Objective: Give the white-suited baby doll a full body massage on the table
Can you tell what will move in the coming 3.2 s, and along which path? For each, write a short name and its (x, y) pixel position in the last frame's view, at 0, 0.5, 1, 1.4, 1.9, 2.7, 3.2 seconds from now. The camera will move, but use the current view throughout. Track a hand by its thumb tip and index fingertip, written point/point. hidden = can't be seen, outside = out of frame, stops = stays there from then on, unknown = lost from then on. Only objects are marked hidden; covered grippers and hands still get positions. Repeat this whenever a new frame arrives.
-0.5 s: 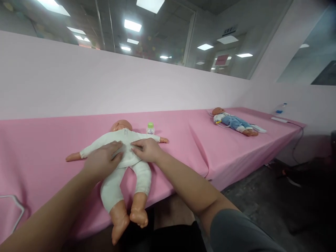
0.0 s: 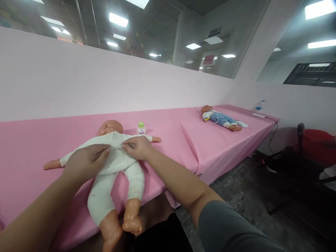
baby doll in white suit: (115, 158) (116, 161) (117, 163) (116, 169) (119, 170) (119, 167) (117, 166)
left hand: (109, 151)/(109, 149) (113, 151)/(111, 155) (116, 156)/(114, 145) (111, 152)/(109, 142) (108, 154)/(107, 146) (93, 151)/(91, 162) (105, 148)/(111, 152)
right hand: (122, 148)/(121, 146) (123, 152)/(121, 150) (121, 154)/(120, 146) (123, 151)/(121, 140) (122, 153)/(121, 144) (130, 144)/(132, 139) (121, 152)/(123, 144)

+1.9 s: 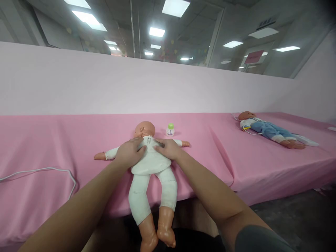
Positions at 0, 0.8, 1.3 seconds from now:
left hand: (144, 146)/(143, 138) (134, 141)/(131, 150) (143, 140)/(146, 144)
right hand: (155, 147)/(154, 139) (161, 140)/(162, 136) (154, 146)/(155, 139)

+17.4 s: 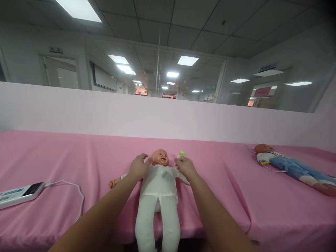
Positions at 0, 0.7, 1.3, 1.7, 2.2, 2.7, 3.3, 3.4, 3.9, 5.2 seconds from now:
right hand: (174, 159)/(176, 164) (163, 153)/(165, 151) (166, 154)/(166, 150) (166, 153)/(166, 151) (164, 154)/(166, 149) (167, 151)/(166, 149) (166, 154)/(167, 150) stops

